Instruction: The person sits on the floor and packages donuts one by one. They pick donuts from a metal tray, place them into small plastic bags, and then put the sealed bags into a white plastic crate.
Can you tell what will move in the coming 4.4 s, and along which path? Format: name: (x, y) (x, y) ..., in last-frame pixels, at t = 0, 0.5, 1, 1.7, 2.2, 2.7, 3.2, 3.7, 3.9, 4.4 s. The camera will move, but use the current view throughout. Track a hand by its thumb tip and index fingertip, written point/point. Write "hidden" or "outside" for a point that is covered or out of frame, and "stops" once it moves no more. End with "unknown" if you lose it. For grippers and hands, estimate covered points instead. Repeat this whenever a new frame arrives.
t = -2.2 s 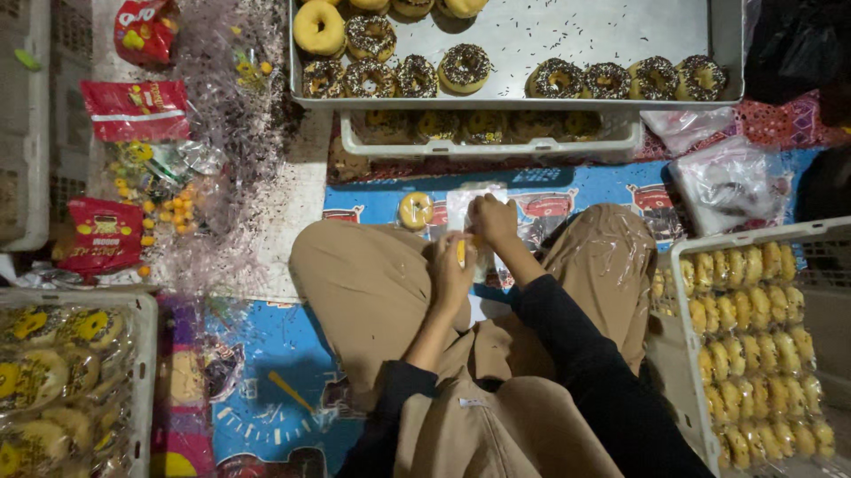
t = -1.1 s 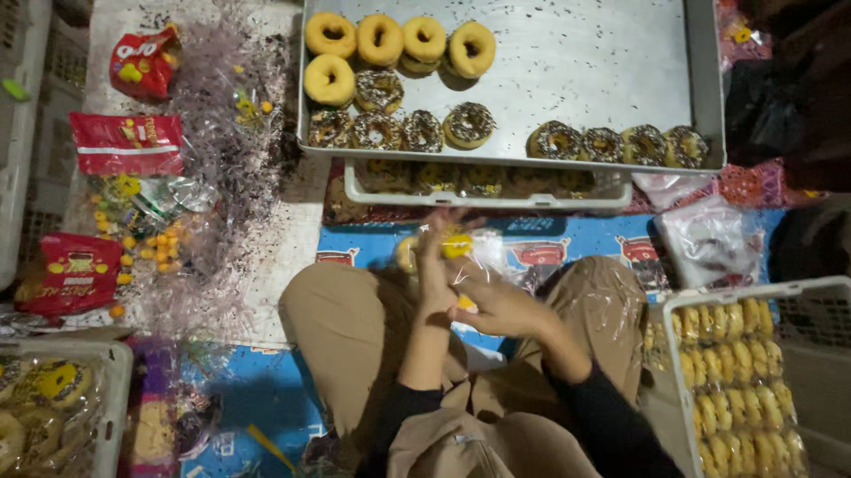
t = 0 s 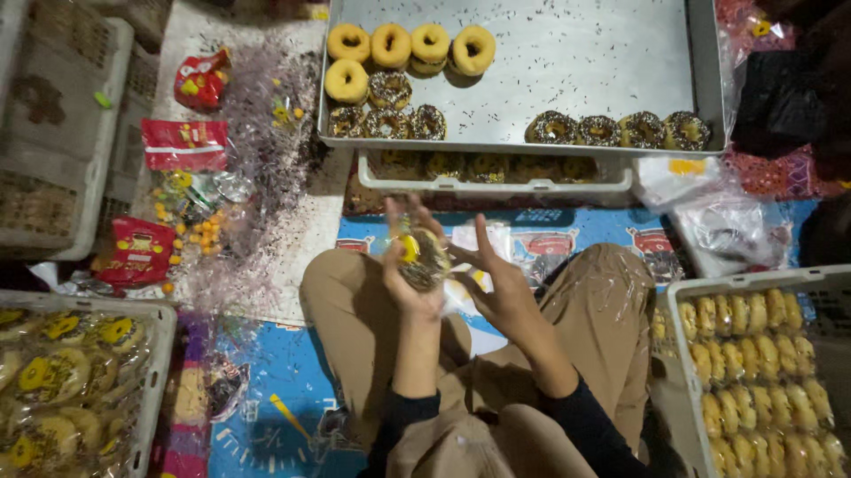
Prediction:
pre-wrapped donut: (417, 240) (417, 240) (417, 240) (417, 240) (417, 240) (426, 235) (484, 284) (690, 300) (684, 294) hidden
chocolate sprinkle donut: (423, 259) (487, 275) (483, 280) (398, 283) (396, 283) (434, 288) (479, 294) (684, 297) (679, 292) (702, 309)
clear bag with yellow logo: (416, 252) (478, 273) (481, 282) (398, 281) (396, 286) (433, 290) (478, 294) (683, 297) (679, 292) (702, 309)
left hand: (407, 247)/(400, 197) (441, 275)/(430, 247) (490, 323)/(482, 320) (366, 227)/(368, 232) (375, 276)/(367, 286) (435, 255)/(427, 207) (493, 290)/(499, 247) (513, 262)/(559, 260) (398, 264)/(437, 244) (458, 297)/(459, 294)
right hand: (449, 275)/(479, 210) (486, 288)/(511, 251) (499, 322)/(499, 302) (430, 272)/(419, 239) (446, 290)/(449, 299) (484, 292)/(482, 290) (527, 320)/(547, 265) (675, 307)/(747, 271) (691, 301)/(731, 265) (481, 244)/(487, 238)

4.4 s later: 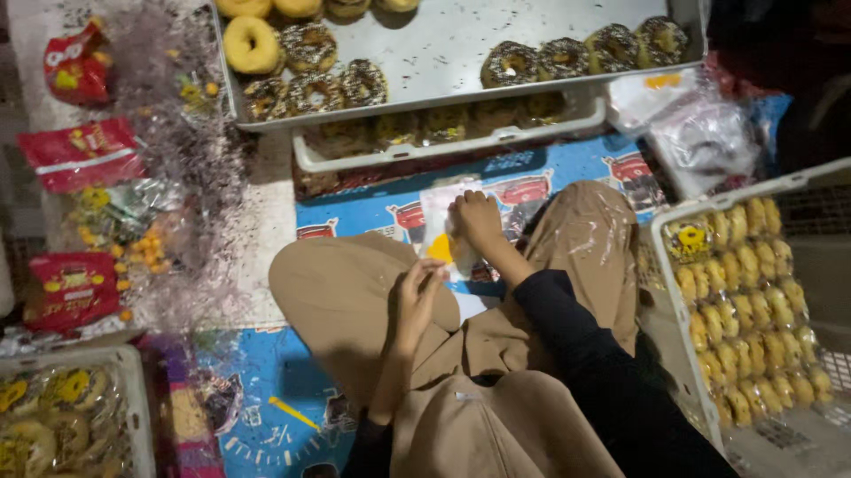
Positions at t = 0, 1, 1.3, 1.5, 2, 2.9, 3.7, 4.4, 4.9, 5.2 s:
chocolate sprinkle donut: (363, 84) (363, 84) (363, 84) (351, 74) (418, 251) (475, 280) (409, 261) (367, 249) (393, 218) (402, 208)
clear bag with yellow logo: (447, 234) (456, 181) (322, 229) (325, 223) (372, 226) (463, 269) (461, 314) (365, 247) (393, 218) (402, 208)
left hand: (438, 276)/(438, 271) (412, 231)/(389, 183) (278, 221)/(289, 217) (285, 222)/(301, 210) (334, 226)/(342, 209) (436, 268)/(445, 231) (483, 354)/(470, 352) (342, 263)/(340, 261) (379, 225)/(373, 231) (419, 216)/(404, 204)
right hand: (454, 208)/(459, 201) (438, 245)/(441, 187) (357, 93)/(369, 22) (348, 102)/(351, 25) (424, 278)/(488, 194) (506, 310)/(583, 280) (497, 364)/(490, 351) (398, 255)/(395, 244) (464, 222)/(467, 197) (458, 204)/(457, 195)

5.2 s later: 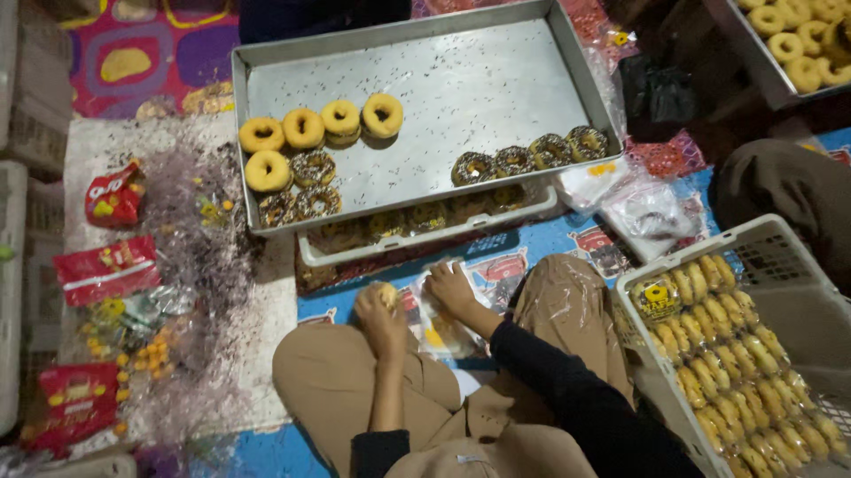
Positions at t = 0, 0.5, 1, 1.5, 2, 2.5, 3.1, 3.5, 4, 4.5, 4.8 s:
chocolate sprinkle donut: (318, 203) (318, 203) (318, 203) (318, 203) (323, 216) (378, 314) (355, 324) (439, 406) (453, 399) (376, 394) (356, 364)
clear bag with yellow logo: (441, 319) (435, 316) (321, 311) (305, 327) (279, 299) (328, 308) (333, 334) (436, 412) (451, 402) (375, 391) (356, 370)
left hand: (399, 300)/(384, 291) (424, 296)/(404, 286) (284, 307)/(304, 299) (275, 332)/(280, 321) (249, 306)/(257, 291) (309, 325)/(305, 298) (367, 356)/(330, 290) (394, 374)/(400, 344) (435, 403)/(424, 400) (340, 357)/(334, 352) (336, 390)/(335, 392)
right hand: (435, 286)/(433, 279) (448, 308)/(441, 303) (358, 302)/(343, 280) (323, 202)/(296, 170) (308, 237)/(302, 150) (381, 339)/(404, 270) (406, 383)/(436, 278) (444, 394)/(410, 341) (454, 416)/(447, 403) (430, 360)/(405, 327) (374, 368)/(377, 375)

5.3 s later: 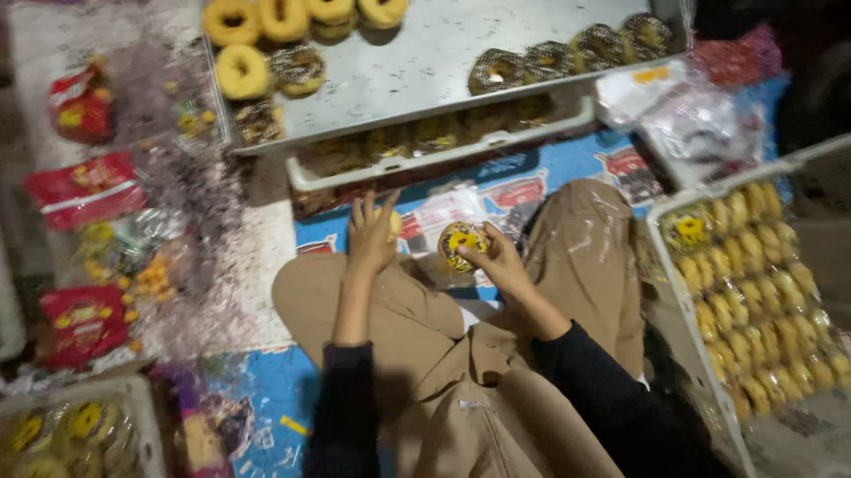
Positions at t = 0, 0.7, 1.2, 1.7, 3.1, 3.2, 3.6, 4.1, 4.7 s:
chocolate sprinkle donut: (390, 226) (563, 297) (678, 268) hidden hidden hidden hidden hidden hidden
chocolate sprinkle donut: (463, 246) (584, 300) (686, 263) (702, 276) stops
chocolate sprinkle donut: (296, 69) (296, 69) (296, 69) (296, 69) (350, 138) (367, 200) (392, 228) (386, 248) (478, 267)
clear bag with yellow logo: (390, 226) (563, 297) (678, 268) hidden hidden hidden hidden hidden hidden
clear bag with yellow logo: (463, 246) (582, 299) (685, 263) (702, 276) stops
clear bag with yellow logo: hidden hidden hidden (452, 240) (303, 204) (317, 207) (368, 229) (376, 249) (470, 267)
left hand: (391, 235)/(391, 200) (575, 260)/(586, 271) (544, 243)/(572, 250) (369, 287)/(382, 280) (287, 214)/(295, 198) (304, 213)/(312, 194) (326, 229)/(349, 201) (363, 242)/(355, 199) (409, 255)/(412, 227)
right hand: (458, 253)/(462, 233) (588, 326)/(626, 266) (707, 281)/(755, 249) (453, 235)/(452, 212) (357, 157)/(376, 78) (378, 221)/(398, 136) (401, 248)/(419, 189) (409, 282)/(422, 212) (475, 281)/(478, 239)

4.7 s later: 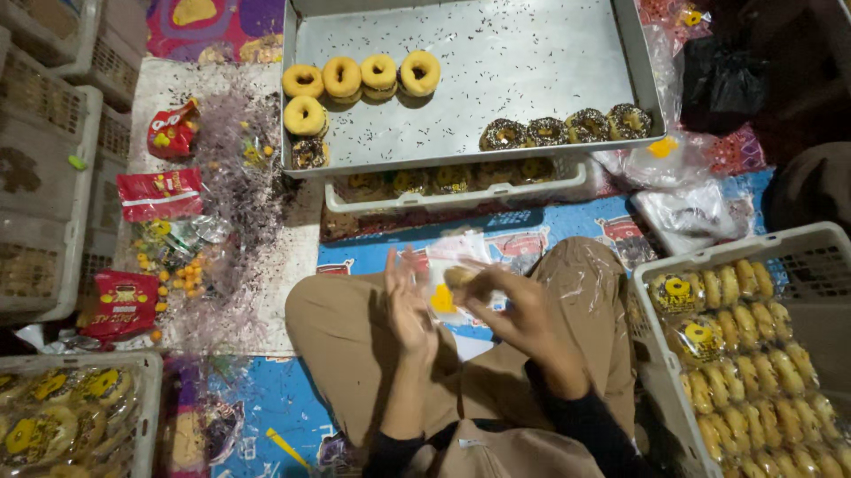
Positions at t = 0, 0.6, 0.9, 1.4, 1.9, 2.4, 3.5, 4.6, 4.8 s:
chocolate sprinkle donut: (465, 280) (489, 307) (405, 280) (380, 334) (414, 254) (404, 257) stops
chocolate sprinkle donut: (304, 116) (304, 116) (304, 116) (304, 116) (304, 116) (304, 116) (395, 228) (427, 277) (421, 269)
clear bag with yellow logo: (459, 280) (475, 307) (406, 280) (381, 338) (414, 255) (404, 257) stops
clear bag with yellow logo: hidden hidden hidden (456, 298) (453, 290) (447, 215) (338, 244) (415, 274) (420, 267)
left hand: (411, 279)/(417, 257) (466, 313)/(459, 306) (391, 294)/(391, 292) (360, 337)/(356, 344) (414, 255)/(388, 236) (422, 266)/(413, 241) (320, 248)/(331, 236) (408, 287)/(415, 232) (424, 267)/(432, 235)
right hand: (465, 299)/(468, 259) (471, 326)/(467, 314) (517, 270)/(511, 241) (400, 335)/(402, 344) (457, 284)/(457, 281) (423, 273)/(434, 221) (399, 250)/(444, 186) (456, 300)/(487, 238) (460, 280)/(491, 228)

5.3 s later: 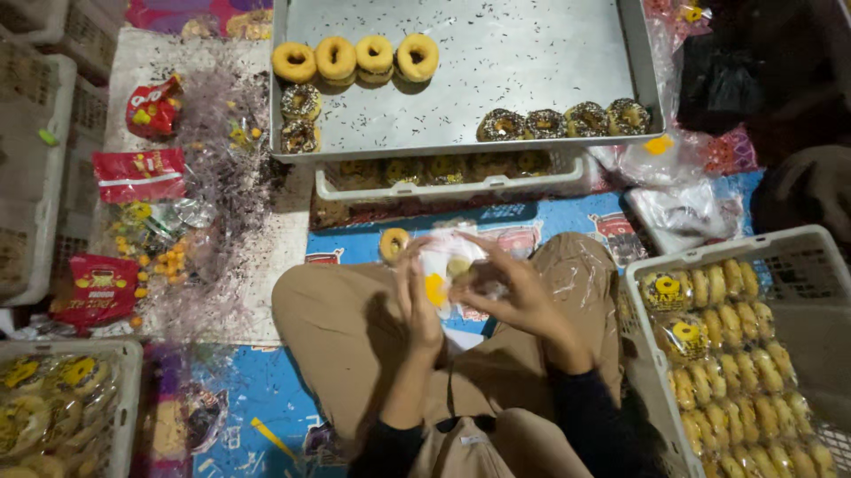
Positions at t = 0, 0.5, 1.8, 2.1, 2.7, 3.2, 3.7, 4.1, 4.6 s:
chocolate sprinkle donut: (395, 244) (395, 244) (395, 244) (395, 244) (397, 223) (535, 300) (694, 381) hidden hidden
chocolate sprinkle donut: (465, 275) (466, 271) (376, 263) (394, 247) (460, 260) (543, 303) (698, 378) (687, 369) (666, 353)
clear bag with yellow logo: (395, 244) (395, 244) (395, 244) (395, 244) (397, 223) (535, 300) (694, 381) hidden hidden
clear bag with yellow logo: (460, 275) (464, 273) (374, 263) (392, 247) (459, 258) (545, 301) (699, 377) (688, 369) (666, 353)
left hand: (425, 259)/(441, 240) (468, 300)/(463, 290) (350, 273)/(345, 281) (375, 241)/(370, 248) (411, 237)/(403, 207) (525, 270)/(547, 287) (559, 270)/(578, 283) (416, 277)/(431, 272) (248, 395)/(219, 381)
right hand: (463, 289)/(469, 227) (485, 305)/(481, 284) (386, 295)/(408, 238) (433, 238)/(446, 210) (465, 262)/(463, 249) (539, 320)/(573, 255) (688, 402)/(735, 373) (682, 360)/(711, 304) (395, 259)/(388, 265)

